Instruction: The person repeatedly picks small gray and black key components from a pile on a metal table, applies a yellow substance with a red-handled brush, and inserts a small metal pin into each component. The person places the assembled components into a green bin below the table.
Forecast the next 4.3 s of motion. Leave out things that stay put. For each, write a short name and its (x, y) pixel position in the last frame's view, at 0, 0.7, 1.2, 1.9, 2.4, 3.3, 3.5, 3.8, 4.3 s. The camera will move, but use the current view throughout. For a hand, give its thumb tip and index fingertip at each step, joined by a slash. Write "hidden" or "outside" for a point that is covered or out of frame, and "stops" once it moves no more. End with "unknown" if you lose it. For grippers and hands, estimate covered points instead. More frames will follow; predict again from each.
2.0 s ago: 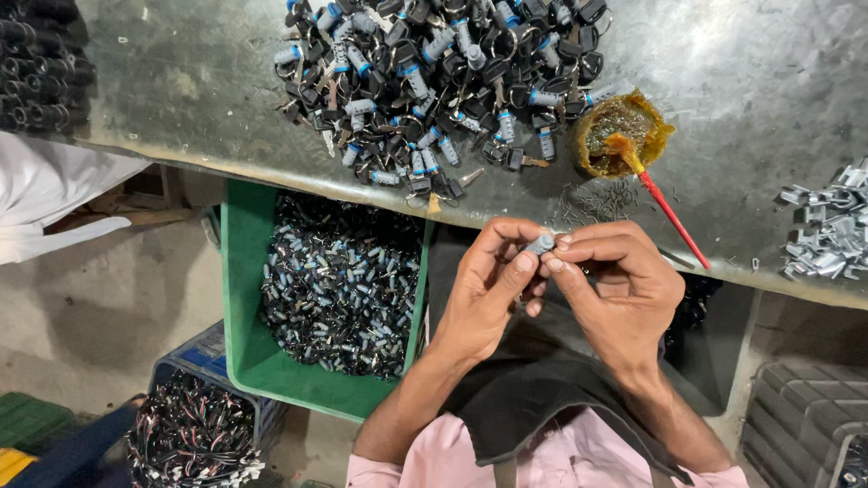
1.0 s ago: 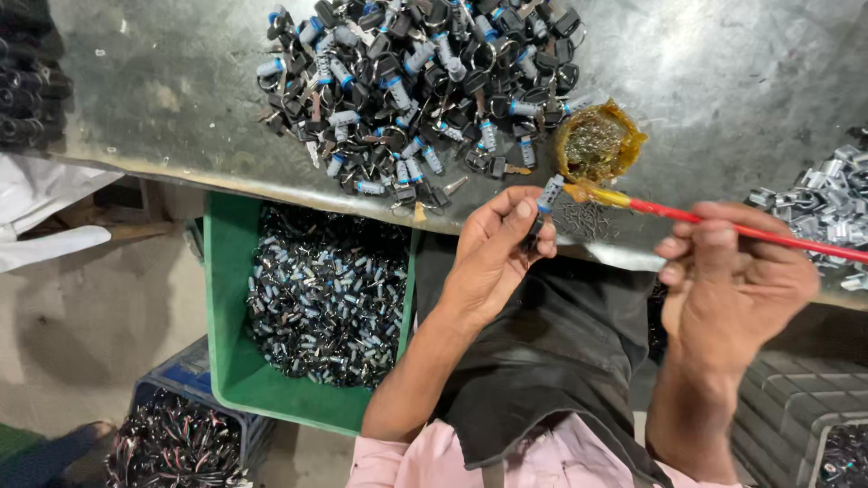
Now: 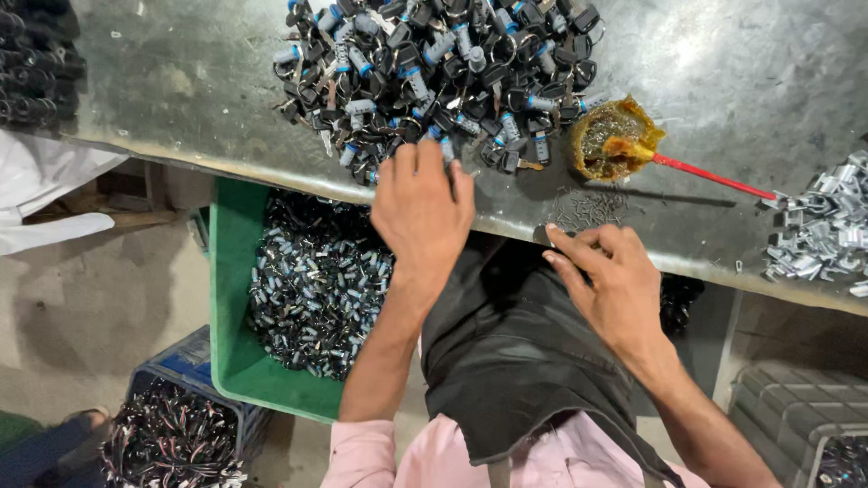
red-handled brush: (694, 171) (694, 171) (694, 171) (734, 179) (722, 218) (705, 182) stops
gray lock cylinder with black key: (446, 149) (527, 247) (539, 259) (539, 243) (555, 197) hidden hidden hidden hidden
gray lock cylinder with black key: (433, 133) (433, 133) (433, 133) (433, 133) (433, 133) (429, 166) (462, 207) (508, 248) (518, 209)
left hand: (456, 167)/(438, 164) (520, 258)/(539, 234) (529, 268)/(547, 249) (516, 247)/(526, 228) (531, 205)/(550, 198) (437, 171)/(417, 160) (470, 217)/(476, 205) (536, 256)/(533, 254) (525, 216)/(514, 204)
right hand: (550, 260)/(551, 229) (557, 278)/(575, 274) (552, 269)/(570, 264) (750, 180)/(742, 173) (736, 219)/(729, 219) (548, 261)/(549, 231) (545, 254)/(547, 238) (551, 266)/(557, 252) (549, 237)/(561, 233)

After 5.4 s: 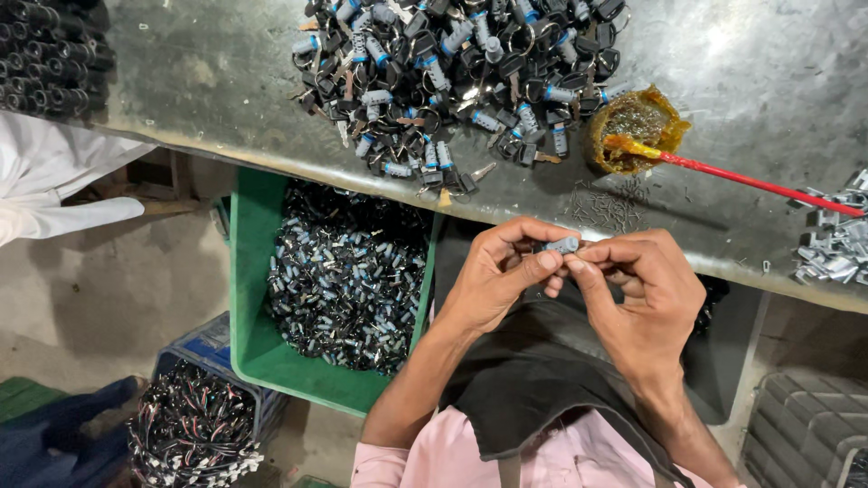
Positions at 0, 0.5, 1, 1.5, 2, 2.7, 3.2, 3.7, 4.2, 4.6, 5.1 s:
red-handled brush: (735, 178) (735, 178) (730, 177) (753, 214) (733, 187) (733, 187) (733, 187) (733, 187) (733, 187) (751, 209) (720, 188)
gray lock cylinder with black key: (560, 248) (558, 249) (551, 219) (570, 187) hidden hidden hidden hidden hidden hidden hidden
gray lock cylinder with black key: (430, 155) (430, 155) (430, 155) (430, 155) (430, 155) (487, 201) (534, 239) (548, 246) (569, 252) (570, 176) hidden
gray lock cylinder with black key: (443, 155) (443, 155) (443, 155) (443, 155) (443, 155) (506, 165) (473, 160) stops
left hand: (552, 257)/(566, 240) (550, 257)/(566, 241) (532, 232)/(542, 215) (545, 195)/(562, 189) (427, 237)/(408, 237) (519, 177)/(493, 169) (522, 254)/(537, 235) (535, 258)/(545, 240) (544, 266)/(560, 245) (539, 183)/(556, 180) (430, 230)/(412, 235)
right hand: (578, 257)/(595, 250) (578, 261)/(596, 258) (736, 189)/(740, 166) (758, 199)/(750, 199) (553, 254)/(552, 222) (540, 248)/(551, 240) (561, 259)/(567, 250) (561, 259)/(575, 250) (629, 255)/(661, 195) (773, 211)/(769, 204) (603, 248)/(600, 222)

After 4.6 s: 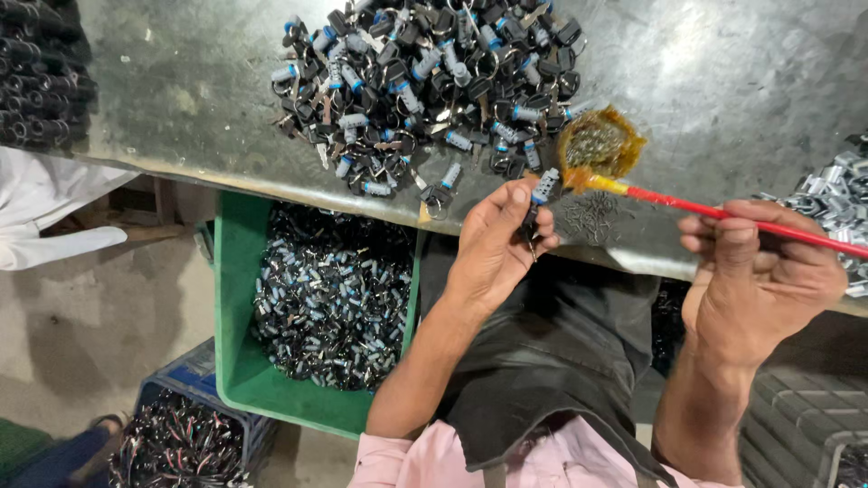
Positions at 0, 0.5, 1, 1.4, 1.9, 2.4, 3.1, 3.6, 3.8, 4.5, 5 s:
red-handled brush: (712, 213) (682, 195) stops
gray lock cylinder with black key: (450, 176) (450, 176) (429, 198) (486, 248) (507, 232) (499, 243) (503, 235) (504, 234) (504, 240) (503, 234) (513, 243)
left hand: (515, 196)/(532, 193) (412, 245)/(394, 250) (423, 201)/(448, 194) (514, 256)/(518, 254) (518, 237)/(510, 239) (518, 247)/(520, 235) (530, 245)/(529, 243) (526, 245)/(521, 242) (529, 244)/(522, 243) (525, 236)/(522, 243) (514, 252)/(525, 234)
right hand: (731, 214)/(728, 208) (580, 256)/(575, 231) (510, 254)/(522, 206) (540, 266)/(546, 258) (535, 249)/(539, 240) (537, 252)/(543, 246) (541, 251)/(547, 244) (540, 255)/(544, 248) (540, 259)/(546, 251) (549, 246)/(558, 242) (535, 257)/(549, 252)

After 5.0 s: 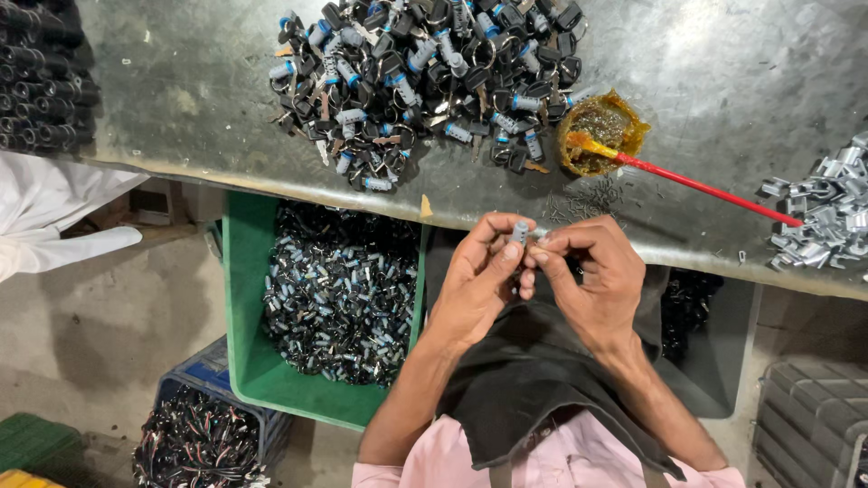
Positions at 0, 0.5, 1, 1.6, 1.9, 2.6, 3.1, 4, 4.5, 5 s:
red-handled brush: (689, 183) (689, 183) (689, 183) (717, 207) (720, 200) (682, 179) (682, 179) (682, 179) (727, 194) (687, 168)
gray lock cylinder with black key: (518, 236) (528, 247) (529, 238) (544, 180) (544, 182) hidden hidden hidden hidden hidden
gray lock cylinder with black key: (457, 131) (457, 131) (457, 131) (457, 131) (457, 131) (457, 131) (469, 218) (528, 255) (553, 179) (489, 252)
left hand: (518, 245)/(529, 227) (524, 259)/(510, 245) (529, 245)/(513, 232) (539, 195)/(529, 182) (540, 198)/(530, 182) (441, 182)/(450, 161) (472, 226)/(472, 204) (508, 265)/(521, 248) (530, 191)/(547, 185) (473, 252)/(504, 217)
right hand: (540, 250)/(555, 244) (542, 252)/(558, 249) (649, 217)/(657, 180) (722, 195)/(721, 198) (735, 194)/(735, 192) (497, 246)/(494, 206) (531, 256)/(533, 245) (647, 230)/(638, 191) (749, 194)/(742, 189) (630, 210)/(620, 199)

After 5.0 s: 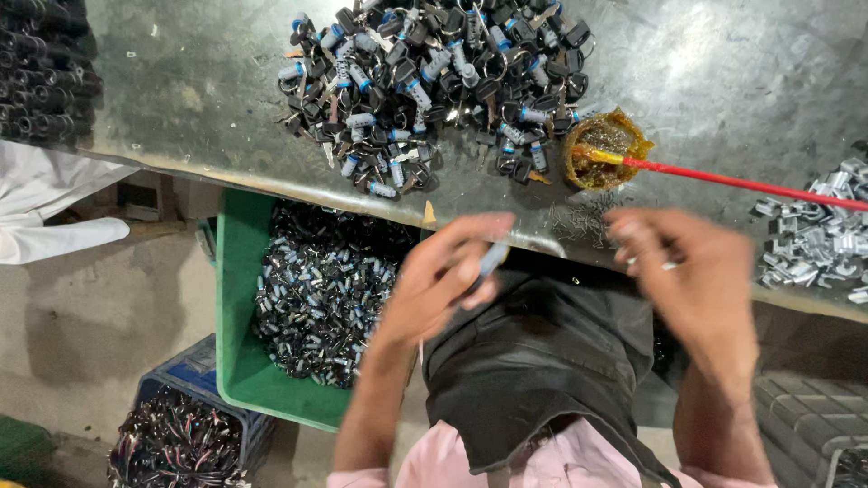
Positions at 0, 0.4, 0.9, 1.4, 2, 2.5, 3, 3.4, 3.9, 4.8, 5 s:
red-handled brush: (719, 179) (719, 179) (719, 179) (719, 179) (719, 179) (719, 179) (719, 179) (721, 201) (694, 187) stops
gray lock cylinder with black key: (511, 134) (511, 134) (474, 212) (493, 255) (515, 263) (523, 271) (530, 255) (556, 187) (490, 271) hidden hidden
gray lock cylinder with black key: hidden hidden (510, 140) (510, 140) (510, 140) (510, 140) (510, 140) (510, 140) (510, 140) (500, 245) (521, 251)
left hand: (475, 258)/(506, 225) (497, 168)/(479, 173) (468, 210)/(477, 211) (493, 257)/(520, 259) (509, 277)/(517, 252) (516, 284)/(529, 259) (513, 269)/(527, 248) (532, 198)/(546, 191) (483, 265)/(502, 246) (489, 238)/(511, 227) (513, 259)/(524, 243)
right hand: (628, 223)/(618, 212) (518, 255)/(520, 225) (537, 258)/(537, 245) (551, 268)/(563, 260) (529, 275)/(540, 266) (542, 282)/(552, 271) (669, 227)/(670, 188) (729, 205)/(726, 204) (613, 237)/(605, 225) (557, 247)/(561, 245) (548, 263)/(556, 253)

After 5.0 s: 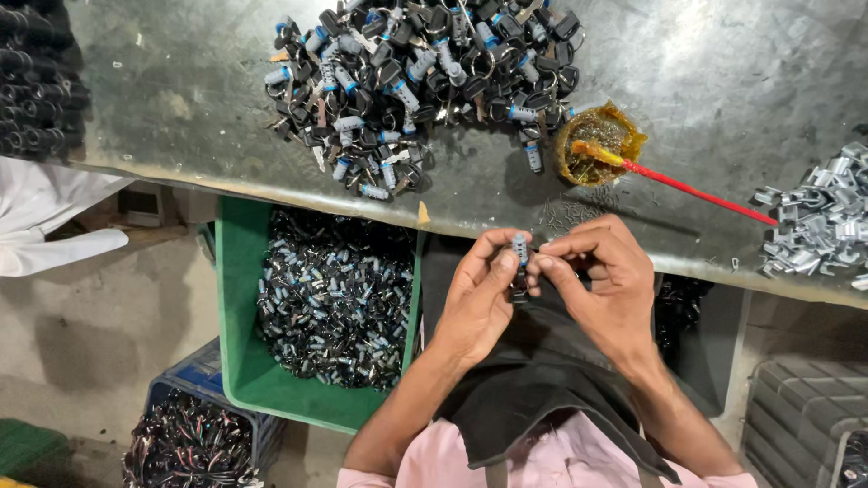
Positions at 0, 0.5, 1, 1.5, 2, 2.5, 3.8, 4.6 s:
red-handled brush: (678, 186) (678, 186) (717, 180) (725, 206) (659, 188) (659, 188) (659, 188) (730, 192)
gray lock cylinder with black key: (519, 249) (532, 258) (534, 222) (557, 191) hidden hidden hidden hidden
gray lock cylinder with black key: (522, 114) (522, 114) (522, 114) (522, 114) (490, 174) (460, 231) (522, 260) (533, 227)
left hand: (511, 257)/(522, 240) (522, 268)/(535, 252) (516, 237)/(526, 222) (536, 198)/(557, 190) (512, 131)/(523, 106) (460, 234)/(463, 225) (508, 268)/(519, 255) (512, 237)/(524, 223)
right hand: (547, 260)/(554, 250) (551, 268)/(560, 258) (735, 166)/(727, 170) (737, 199)/(738, 200) (571, 236)/(571, 207) (510, 250)/(535, 188) (536, 272)/(543, 261) (736, 188)/(732, 177)

